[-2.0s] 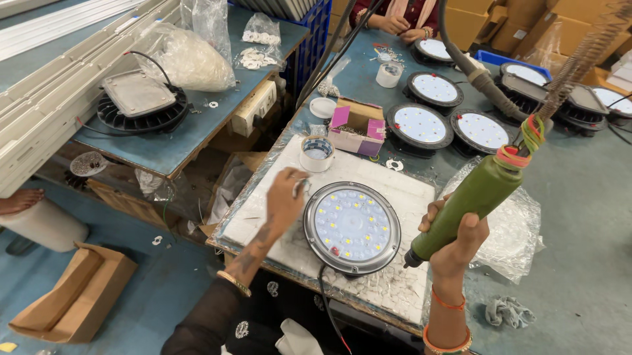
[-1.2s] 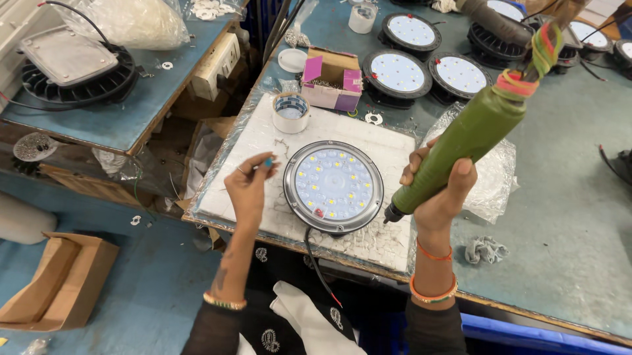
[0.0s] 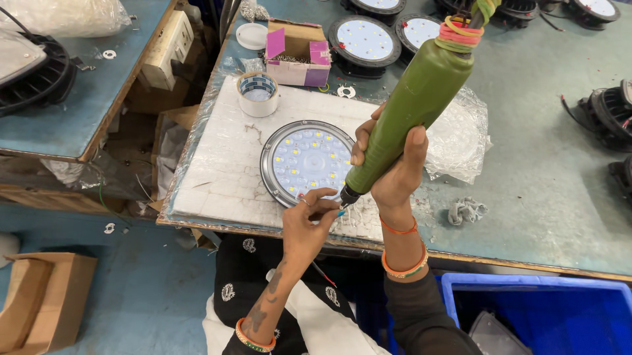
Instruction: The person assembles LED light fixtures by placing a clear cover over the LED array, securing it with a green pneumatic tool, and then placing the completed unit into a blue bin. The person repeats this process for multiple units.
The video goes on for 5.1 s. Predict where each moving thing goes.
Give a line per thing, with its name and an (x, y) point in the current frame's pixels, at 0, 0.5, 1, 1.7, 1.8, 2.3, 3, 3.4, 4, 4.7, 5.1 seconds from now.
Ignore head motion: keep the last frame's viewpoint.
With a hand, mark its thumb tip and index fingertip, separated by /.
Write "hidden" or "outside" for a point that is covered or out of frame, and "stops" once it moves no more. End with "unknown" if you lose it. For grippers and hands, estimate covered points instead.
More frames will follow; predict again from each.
green powered screwdriver: (409, 113) (407, 116) (405, 116) (394, 125) (393, 126) (381, 129) (369, 131) (373, 135) (370, 138) (380, 137) (374, 137)
left hand: (337, 212)/(334, 191) (336, 211)/(334, 192) (335, 210)/(333, 192) (336, 222)/(323, 180) (335, 222)/(320, 181) (330, 221)/(314, 185) (326, 216)/(314, 188) (327, 212)/(315, 187) (327, 212)/(320, 193) (331, 213)/(326, 200) (324, 210)/(321, 178)
right hand: (425, 132)/(380, 115) (425, 132)/(379, 117) (419, 133)/(375, 116) (401, 146)/(365, 126) (399, 148)/(364, 127) (384, 153)/(354, 130) (369, 157)/(343, 133) (374, 161)/(346, 137) (372, 162)/(345, 138) (381, 163)/(353, 137) (375, 164)/(348, 139)

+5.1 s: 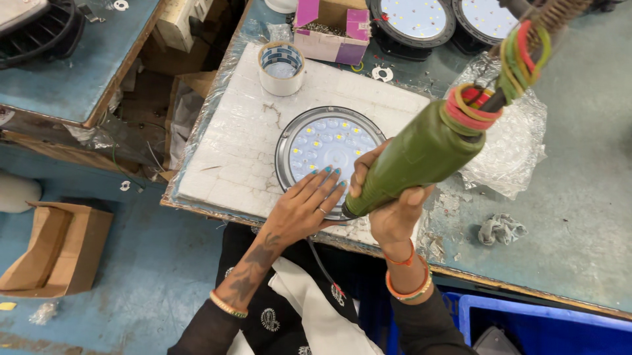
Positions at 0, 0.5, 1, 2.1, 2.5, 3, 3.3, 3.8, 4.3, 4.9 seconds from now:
green powered screwdriver: (419, 158) (420, 167) (431, 182) (418, 132) (432, 145) (423, 133) (426, 155) (419, 169) (429, 159) (418, 151)
left hand: (340, 217)/(342, 182) (332, 207)/(336, 183) (329, 207)/(336, 184) (331, 203)/(347, 168) (332, 198)/(348, 166) (332, 201)/(347, 168) (332, 192)/(347, 167) (331, 189)/(346, 167) (331, 199)/(347, 167) (332, 202)/(347, 168)
right hand: (418, 198)/(383, 151) (425, 198)/(379, 159) (433, 210)/(390, 171) (433, 159)/(388, 138) (456, 175)/(399, 148) (447, 164)/(397, 137) (444, 184)/(405, 154) (435, 192)/(407, 151) (473, 193)/(410, 152) (450, 180)/(406, 145)

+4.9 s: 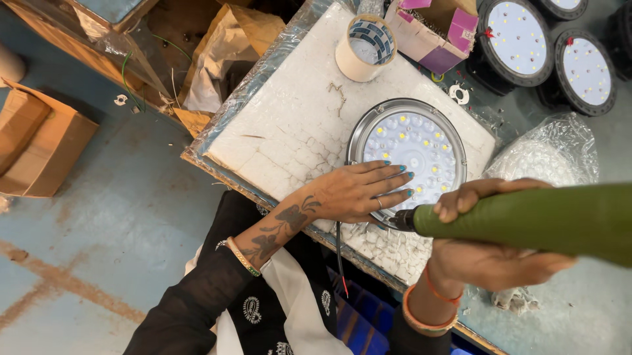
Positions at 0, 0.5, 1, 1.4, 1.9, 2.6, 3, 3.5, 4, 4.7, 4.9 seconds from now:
green powered screwdriver: (528, 219) (567, 201) outside outside outside outside outside outside outside outside outside
round LED light fixture: (407, 161) (407, 161) (411, 159) (407, 184) stops
small metal screw: hidden hidden hidden hidden hidden hidden (333, 80) (351, 121) (421, 279) (415, 272) (415, 272)
left hand: (372, 219)/(408, 193) (377, 222)/(414, 194) (430, 218)/(448, 182) (398, 248)/(432, 225) (339, 100)/(338, 85) (327, 84)/(316, 78) (323, 84)/(320, 76) (338, 123)/(339, 113) (402, 273)/(413, 266) stops
right hand: (572, 278)/(507, 202) (598, 252)/(527, 179) outside outside outside outside outside outside outside/(613, 256) outside/(586, 248) outside/(578, 247)

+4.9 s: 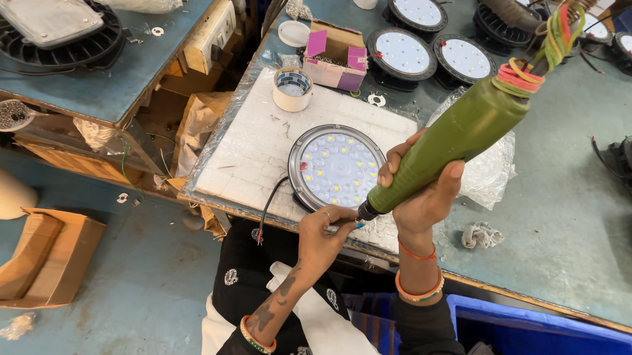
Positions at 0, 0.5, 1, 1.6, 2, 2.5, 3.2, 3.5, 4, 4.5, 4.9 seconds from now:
green powered screwdriver: (449, 141) (447, 148) (434, 151) (429, 161) (441, 175) (437, 163) (445, 176) (437, 161) (439, 159) (433, 154) (433, 167)
left hand: (354, 224)/(354, 213) (364, 233)/(357, 214) (359, 234)/(352, 212) (341, 217)/(351, 191) (339, 209)/(349, 190) (347, 208)/(351, 187) stops
right hand: (464, 169)/(414, 144) (453, 173)/(415, 144) (435, 179)/(405, 146) (433, 189)/(397, 157) (449, 200)/(407, 169) (438, 187)/(408, 158) (458, 199)/(419, 170) (451, 185)/(414, 161) (445, 184)/(412, 157) (450, 178)/(411, 159) (443, 187)/(410, 164)

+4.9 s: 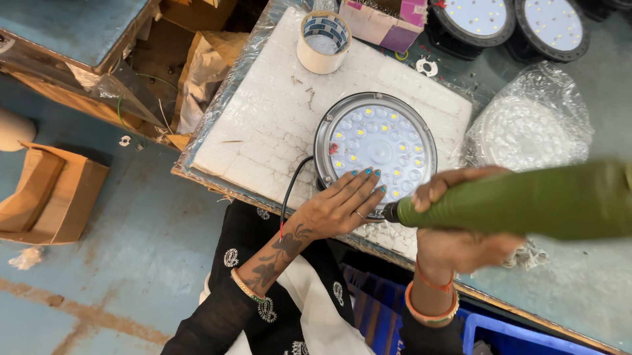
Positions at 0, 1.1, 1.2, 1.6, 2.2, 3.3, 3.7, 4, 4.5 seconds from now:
green powered screwdriver: (513, 202) (515, 187) (525, 179) (518, 181) (517, 195) (528, 208) (525, 207) (524, 207) (518, 192)
right hand: (531, 245)/(473, 184) (516, 236)/(472, 170) (528, 232)/(476, 166) (517, 231)/(475, 164) (520, 238)/(474, 172) (563, 261)/(491, 187) (552, 255)/(487, 187) (551, 260)/(488, 185) (552, 246)/(489, 179)

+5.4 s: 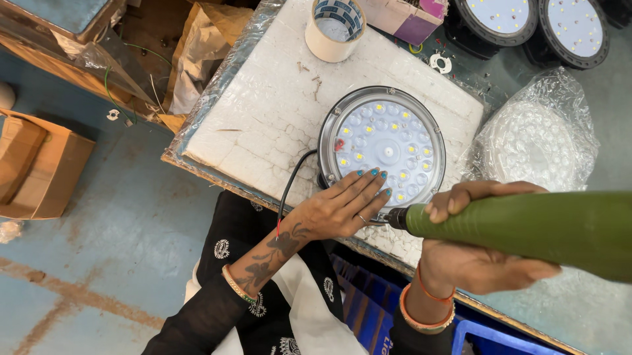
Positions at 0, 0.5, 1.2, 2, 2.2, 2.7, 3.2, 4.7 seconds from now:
green powered screwdriver: (523, 227) (520, 215) (534, 208) (545, 237) (550, 200) (617, 229) hidden hidden
round LED light fixture: (382, 152) (382, 152) (382, 152) (382, 152) (382, 152) (382, 152) (382, 152) (415, 211)
left hand: (372, 213)/(385, 189) (373, 214)/(385, 190) (374, 219)/(384, 189) (374, 217)/(384, 187) (375, 218)/(384, 187) (375, 221)/(388, 191) (321, 156)/(310, 126) (375, 205)/(370, 164)
right hand: (555, 282)/(501, 196) (563, 270)/(498, 193) (550, 257)/(489, 184) (545, 275)/(497, 189) (540, 243)/(486, 176) (570, 226)/(501, 156) outside/(609, 133) (481, 239)/(475, 218)

